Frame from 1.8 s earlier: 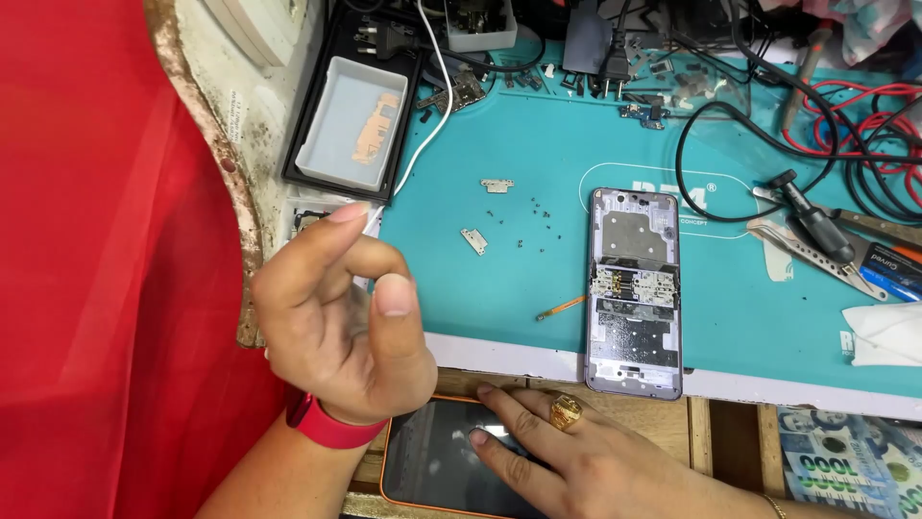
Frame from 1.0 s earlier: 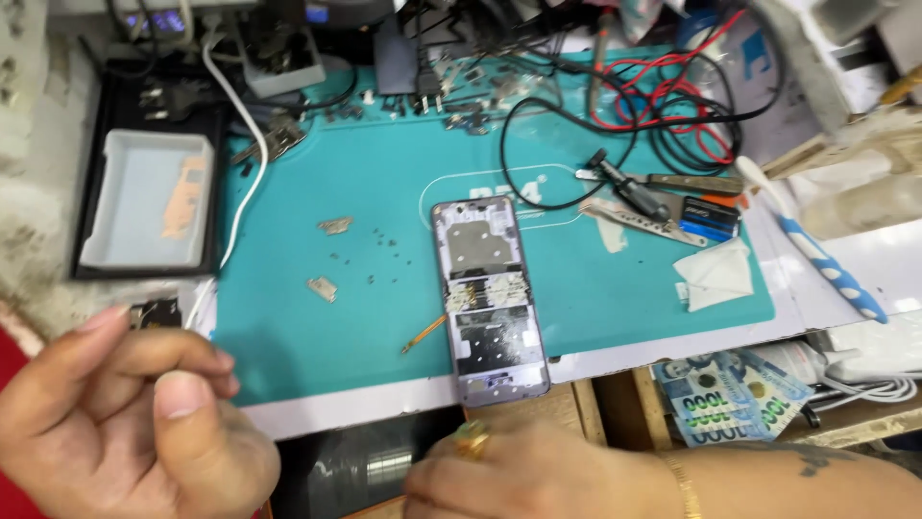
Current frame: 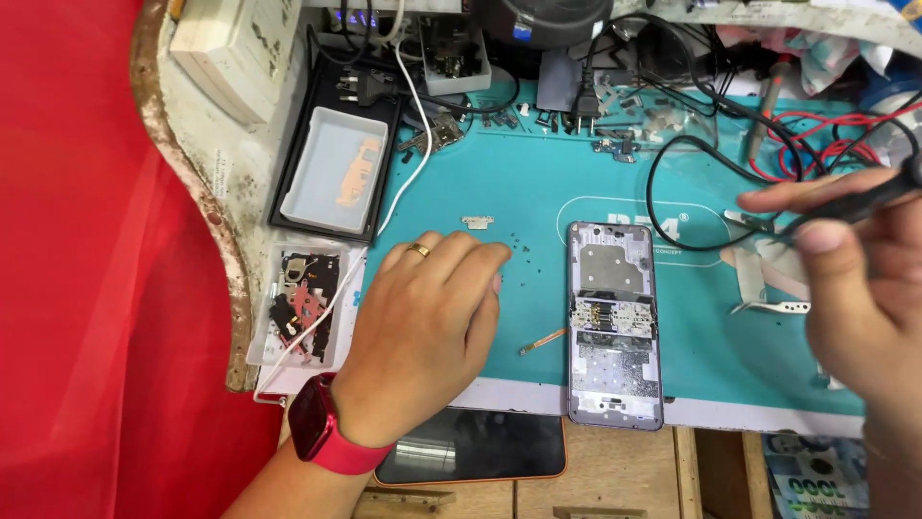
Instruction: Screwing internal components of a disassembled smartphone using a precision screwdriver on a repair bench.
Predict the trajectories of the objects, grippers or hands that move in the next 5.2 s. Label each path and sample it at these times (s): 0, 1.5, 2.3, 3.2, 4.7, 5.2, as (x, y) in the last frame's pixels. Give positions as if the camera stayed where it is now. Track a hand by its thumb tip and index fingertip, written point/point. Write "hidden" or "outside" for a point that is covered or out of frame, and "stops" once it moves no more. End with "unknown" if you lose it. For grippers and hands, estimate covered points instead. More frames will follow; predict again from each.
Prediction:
black precision screwdriver: (850, 208) (721, 298) (719, 314) (702, 316) (703, 317) (719, 300)
left hand: (487, 277)/(502, 265) (596, 340)/(577, 311) (589, 331)/(575, 335) (587, 333)/(572, 334) (590, 332)/(569, 335) (569, 342)/(583, 341)
right hand: (811, 216)/(806, 202) (709, 320)/(769, 275) (709, 338)/(765, 293) (696, 346)/(752, 298) (697, 347)/(750, 300) (701, 325)/(737, 250)

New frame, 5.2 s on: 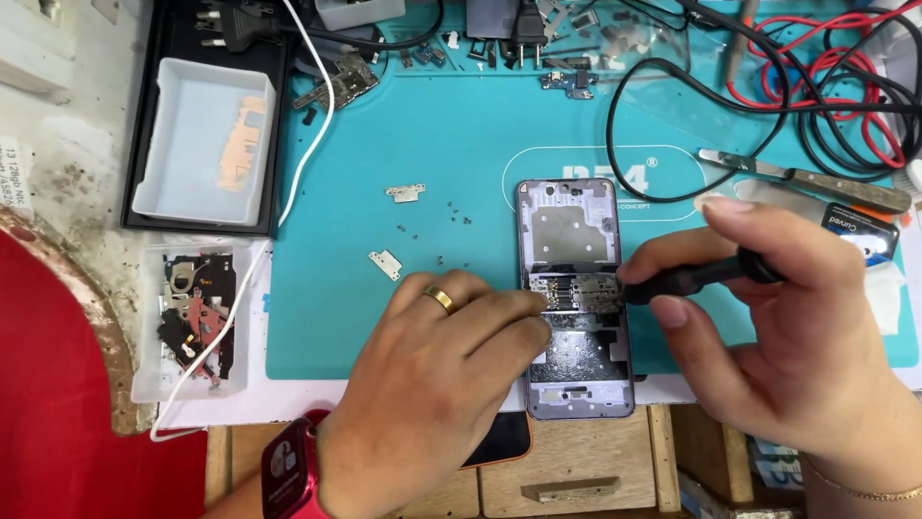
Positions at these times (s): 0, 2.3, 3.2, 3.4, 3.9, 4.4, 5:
black precision screwdriver: (699, 275) (681, 280) (677, 284) (696, 285) (679, 318) (676, 321) (670, 320)
left hand: (523, 338)/(539, 335) (569, 379)/(556, 401) (487, 289)/(504, 311) (534, 310)/(509, 322) (539, 322)/(517, 330) (523, 310)/(519, 333) (536, 316)/(516, 331)
right hand: (677, 303)/(722, 212) (670, 300)/(643, 279) (657, 312)/(692, 231) (676, 313)/(724, 225) (682, 342)/(750, 310) (681, 348)/(747, 322) (673, 342)/(734, 315)

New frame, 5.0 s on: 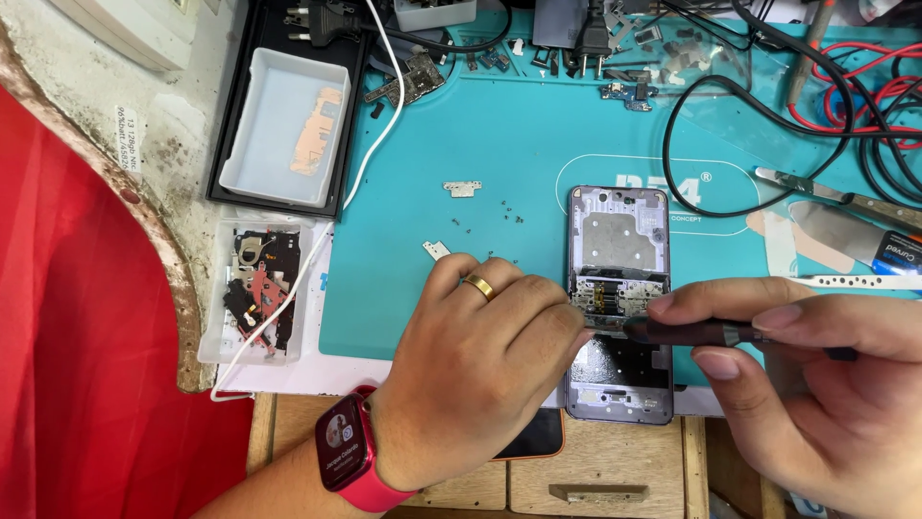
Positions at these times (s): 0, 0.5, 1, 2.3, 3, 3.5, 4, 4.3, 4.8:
black precision screwdriver: (723, 333) (760, 295) (763, 295) (759, 292) (757, 292) (743, 298) (748, 291) stops
left hand: (588, 317)/(566, 331) (547, 306)/(570, 296) (556, 318)/(573, 304) (565, 322)/(566, 332) (560, 323)/(566, 330) (560, 321)/(566, 331) (562, 316)/(564, 326) (565, 316)/(562, 326) (569, 318)/(562, 328)
right hand: (723, 356)/(795, 332) (743, 317)/(782, 232) (755, 313)/(797, 232) (748, 313)/(782, 236) (749, 310)/(787, 237) (731, 326)/(750, 249) (738, 322)/(772, 226) (747, 319)/(768, 224) (716, 329)/(777, 232)

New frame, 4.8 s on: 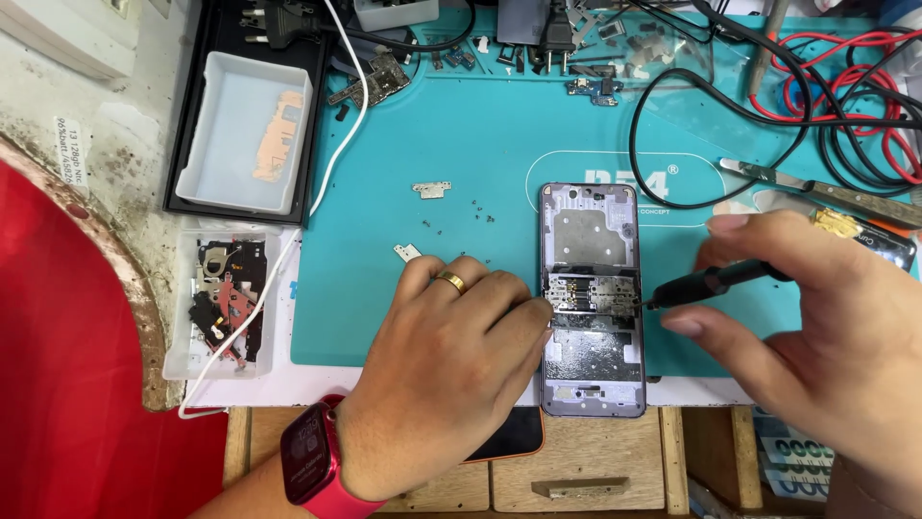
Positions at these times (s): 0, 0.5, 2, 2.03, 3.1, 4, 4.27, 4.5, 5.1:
black precision screwdriver: (710, 281) (703, 292) (546, 290) (551, 289) (640, 315) (639, 315) (688, 299) (663, 310) (623, 279)
left hand: (537, 316)/(531, 326) (452, 270)/(477, 206) (413, 260)/(447, 216) (414, 260)/(447, 217) (516, 286)/(494, 301) (477, 275)/(491, 309) (473, 276)/(492, 300) (477, 279)/(500, 299) (497, 286)/(500, 303)
right hand: (682, 319)/(735, 221) (660, 320)/(703, 269) (596, 319)/(577, 329) (597, 316)/(578, 326) (703, 340)/(708, 345) (701, 340)/(715, 346) (736, 312)/(744, 275) (702, 314)/(687, 265) (605, 303)/(623, 259)

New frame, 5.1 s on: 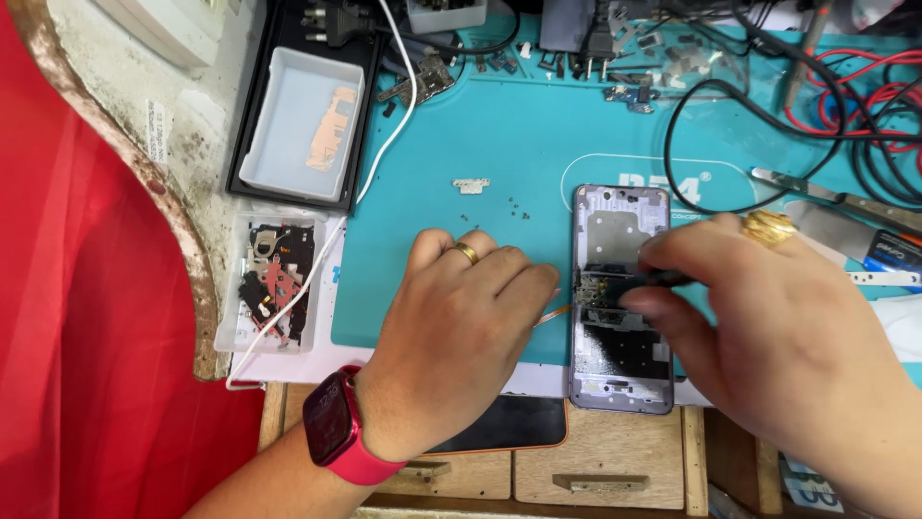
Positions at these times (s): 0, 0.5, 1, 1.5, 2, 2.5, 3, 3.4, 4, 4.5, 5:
black precision screwdriver: (658, 280) (657, 284) (634, 306) (653, 297) (658, 295) (662, 293) (662, 290) (676, 305) (679, 310) (683, 309) (687, 311)
left hand: (539, 278)/(540, 295) (527, 276)/(532, 305) (521, 278)/(530, 307) (548, 277)/(530, 308) (543, 281)/(534, 303) (526, 280)/(535, 306) (523, 285)/(531, 310) (537, 294)/(533, 320) (551, 290)/(549, 332) (541, 294)/(539, 327) (538, 291)/(540, 323)
right hand: (639, 302)/(659, 260) (628, 306)/(657, 256) (638, 327)/(643, 324) (644, 322)/(662, 285) (658, 316)/(668, 276) (663, 314)/(672, 264) (649, 315)/(658, 262) (662, 331)/(717, 288) (668, 344)/(700, 289) (666, 331)/(737, 301) (664, 335)/(740, 300)

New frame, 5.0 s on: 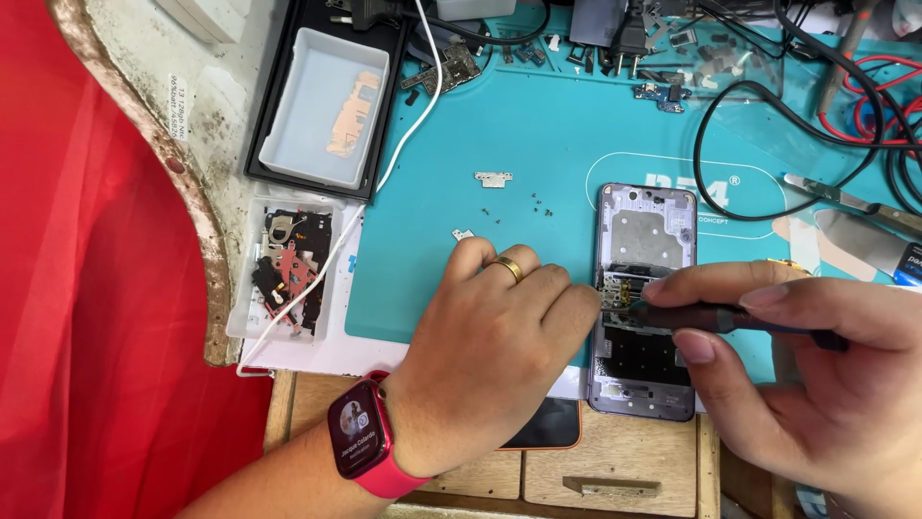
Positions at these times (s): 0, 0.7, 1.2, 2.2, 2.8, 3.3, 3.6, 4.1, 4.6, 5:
black precision screwdriver: (720, 319) (705, 298) (671, 305) (684, 297) (686, 290) (710, 284) (766, 289) (738, 308) (741, 260) (709, 267)
left hand: (562, 291)/(562, 324) (550, 282)/(564, 300) (550, 281)/(557, 315) (556, 285)/(559, 322) (554, 289)/(561, 322) (551, 287)/(562, 317) (600, 294)/(562, 322) (610, 300)/(565, 326) (556, 286)/(584, 292) (540, 274)/(567, 269)
right hand: (693, 341)/(780, 310) (690, 312)/(723, 249) (677, 323)/(665, 268) (671, 320)/(694, 251) (685, 322)/(693, 238) (690, 314)/(733, 232) (738, 313)/(820, 250) (716, 338)/(793, 278) (725, 284)/(799, 207) (700, 287)/(752, 216)

